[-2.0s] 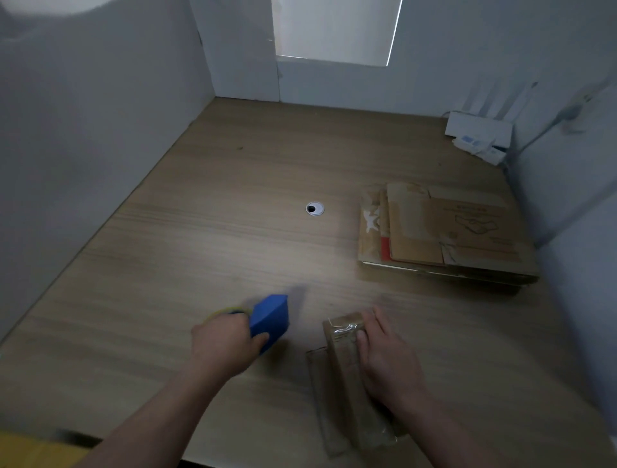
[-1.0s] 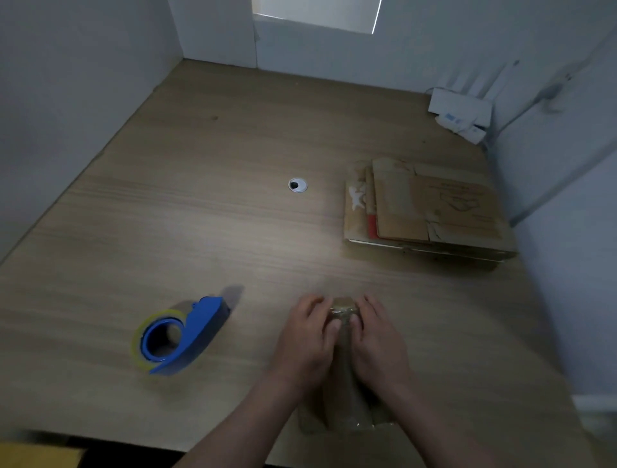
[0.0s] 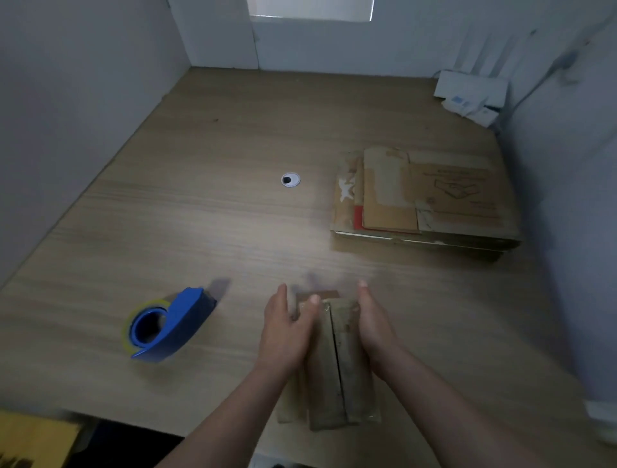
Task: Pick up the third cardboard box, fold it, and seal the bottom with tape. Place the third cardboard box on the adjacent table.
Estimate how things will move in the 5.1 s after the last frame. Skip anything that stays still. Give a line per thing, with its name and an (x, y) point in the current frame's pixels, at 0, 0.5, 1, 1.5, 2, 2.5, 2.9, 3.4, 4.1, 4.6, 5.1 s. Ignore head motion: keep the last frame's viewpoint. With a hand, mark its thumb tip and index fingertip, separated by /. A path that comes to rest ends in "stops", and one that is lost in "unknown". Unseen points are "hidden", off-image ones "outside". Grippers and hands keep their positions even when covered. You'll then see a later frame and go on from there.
small narrow cardboard box: (335, 361) (342, 369) (348, 341) (318, 362) (313, 328) (317, 326) (308, 319) (262, 324) outside outside outside
left hand: (314, 293)/(282, 281) (315, 359)/(303, 341) (292, 435)/(300, 382) (287, 383)/(299, 363) (283, 354)/(296, 337) (271, 346)/(277, 341) (242, 334)/(280, 328) (197, 362)/(228, 352) outside unknown
right hand: (355, 280)/(341, 294) (375, 322)/(353, 341) (426, 376)/(364, 362) (328, 393)/(338, 353) (320, 385)/(334, 321) (357, 358)/(343, 331) (340, 347)/(330, 324) (302, 330)/(282, 345) outside unknown

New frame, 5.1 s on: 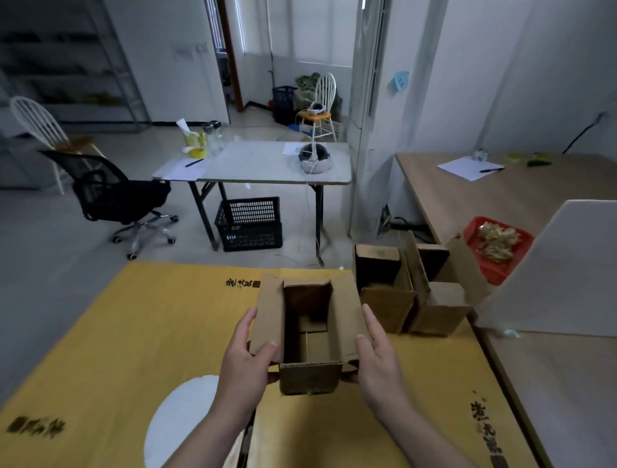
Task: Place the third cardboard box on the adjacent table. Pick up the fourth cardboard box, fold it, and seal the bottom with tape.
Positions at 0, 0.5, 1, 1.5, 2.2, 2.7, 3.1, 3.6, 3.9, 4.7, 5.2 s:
small narrow cardboard box: (309, 331) (293, 312) (299, 288) (315, 293) (318, 284) (319, 283) (319, 283) hidden hidden hidden hidden
left hand: (274, 340)/(260, 305) (263, 319)/(253, 286) (267, 285)/(263, 258) (286, 294)/(282, 266) (293, 277)/(285, 254) (311, 282)/(306, 257) (490, 423)/(473, 374) unknown
right hand: (357, 331)/(364, 300) (327, 307)/(330, 277) (325, 280)/(333, 257) (333, 286)/(338, 264) (334, 276)/(337, 263) (349, 288)/(356, 268) (527, 445)/(535, 399) unknown

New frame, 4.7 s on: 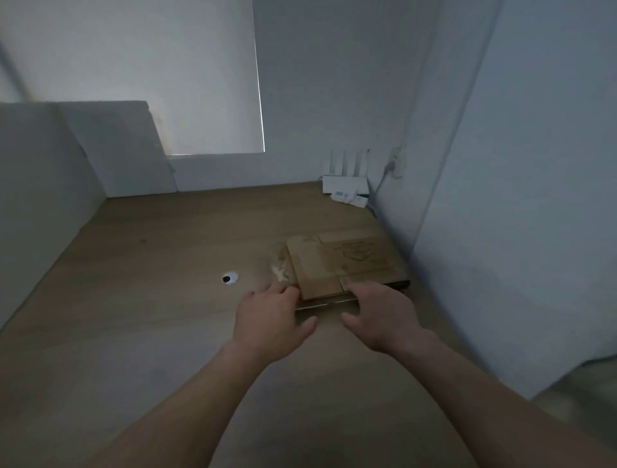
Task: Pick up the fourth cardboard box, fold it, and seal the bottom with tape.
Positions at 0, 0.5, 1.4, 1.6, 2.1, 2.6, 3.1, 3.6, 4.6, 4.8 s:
cardboard box with handshake print: (345, 264) (345, 264) (344, 261) (341, 266) (332, 344) (334, 383) (311, 389) (308, 394) (286, 390) (292, 389)
left hand: (315, 317)/(299, 299) (331, 283)/(313, 274) (330, 301)/(312, 276) (324, 302)/(301, 282) (256, 326)/(260, 326) (324, 366)/(311, 371) (290, 406)/(231, 350) (279, 385)/(259, 382) (232, 379)/(219, 364) (173, 454)/(134, 442)
right hand: (340, 312)/(347, 293) (350, 277)/(350, 269) (369, 293)/(380, 263) (370, 285)/(380, 268) (356, 287)/(378, 300) (351, 336)/(359, 361) (352, 388)/(373, 320) (337, 375)/(332, 367) (322, 353)/(325, 334) (324, 353)/(328, 335)

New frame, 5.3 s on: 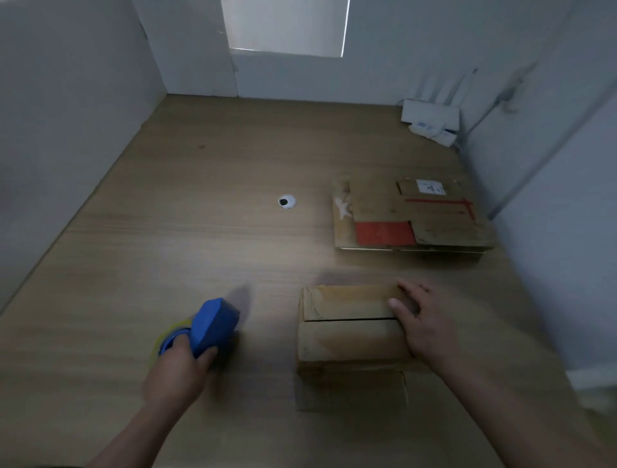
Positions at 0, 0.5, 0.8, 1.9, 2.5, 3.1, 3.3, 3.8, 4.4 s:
blue tape dispenser: (201, 333) (329, 301) (322, 309) (318, 311) (331, 307) (318, 309) (281, 304) (307, 298) (315, 299)
cardboard box with handshake print: (355, 331) (384, 341) (392, 340) (392, 340) (392, 340) (392, 340) (392, 340) (392, 340) (373, 338)
left hand: (211, 347)/(192, 349) (351, 340)/(342, 318) (349, 338)/(337, 315) (338, 340)/(325, 321) (352, 328)/(342, 307) (337, 317)/(325, 306) (300, 305)/(281, 298) (350, 293)/(334, 287) (365, 291)/(340, 287)
right hand: (392, 303)/(396, 284) (403, 299)/(401, 278) (411, 302)/(400, 272) (389, 317)/(376, 290) (397, 299)/(398, 309) (407, 301)/(406, 314) (419, 298)/(413, 311) (429, 304)/(431, 324) (423, 330)/(414, 338)

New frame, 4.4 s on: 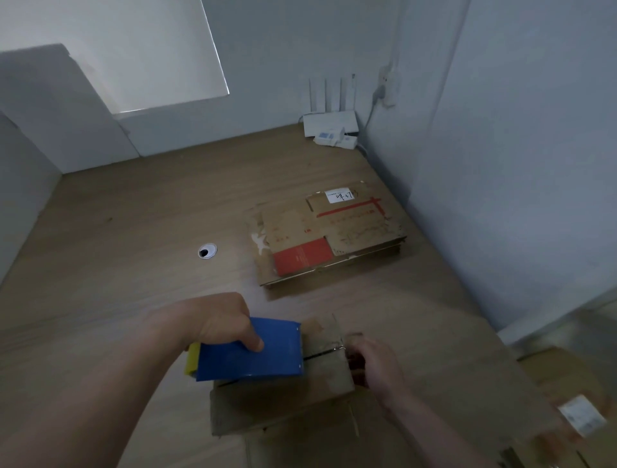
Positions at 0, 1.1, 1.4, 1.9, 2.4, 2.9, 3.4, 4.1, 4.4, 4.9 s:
blue tape dispenser: (246, 349) (244, 353) (194, 376) (108, 435) (165, 419) (137, 447) (94, 459) (89, 430) (112, 417) (128, 400)
cardboard box with handshake print: (289, 383) (274, 389) (275, 384) (265, 389) (266, 389) (273, 375) (242, 394) (230, 427) (246, 413) (243, 399)
left hand: (264, 340)/(245, 341) (268, 342)/(250, 339) (198, 374)/(179, 379) (110, 433)/(109, 432) (184, 404)/(161, 405) (146, 425)/(123, 433) (103, 441)/(77, 458) (95, 412)/(74, 431) (117, 399)/(94, 421) (132, 385)/(114, 402)
right hand: (352, 346)/(345, 359) (323, 322)/(336, 301) (328, 324)/(343, 304) (323, 327)/(335, 307) (322, 328)/(336, 306) (324, 316)/(332, 299) (195, 423)/(193, 388) (219, 447)/(200, 355) (210, 399)/(221, 336) (227, 405)/(234, 331)

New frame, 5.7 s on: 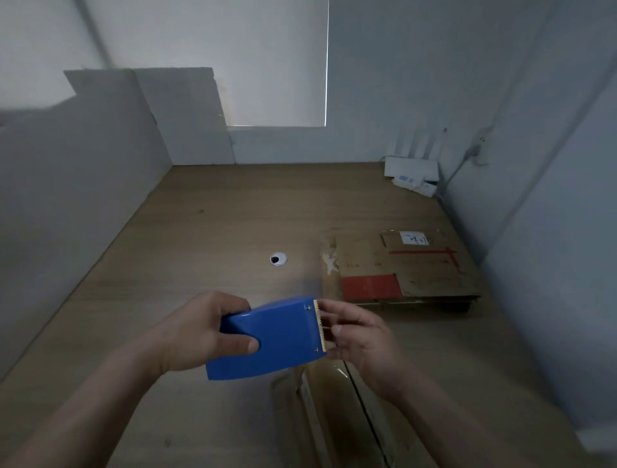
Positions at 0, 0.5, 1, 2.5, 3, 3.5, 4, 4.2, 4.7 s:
blue tape dispenser: (265, 339) (268, 345) (253, 331) (255, 339) (226, 350) (227, 349) (239, 350) (237, 362) (189, 375)
cardboard box with handshake print: (342, 410) (342, 410) (342, 410) (334, 380) (324, 387) (329, 386) (332, 385) (332, 386) (323, 390)
left hand: (256, 344)/(254, 339) (257, 348)/(250, 341) (250, 327)/(235, 333) (260, 333)/(248, 339) (227, 346)/(216, 349) (231, 346)/(217, 348) (242, 343)/(230, 345) (247, 352)/(232, 346) (201, 387)/(185, 387)
right hand: (333, 331)/(316, 305) (319, 342)/(318, 343) (363, 317)/(368, 319) (326, 335)/(324, 319) (311, 346)/(317, 326) (311, 346)/(318, 323) (312, 347)/(317, 327) stops

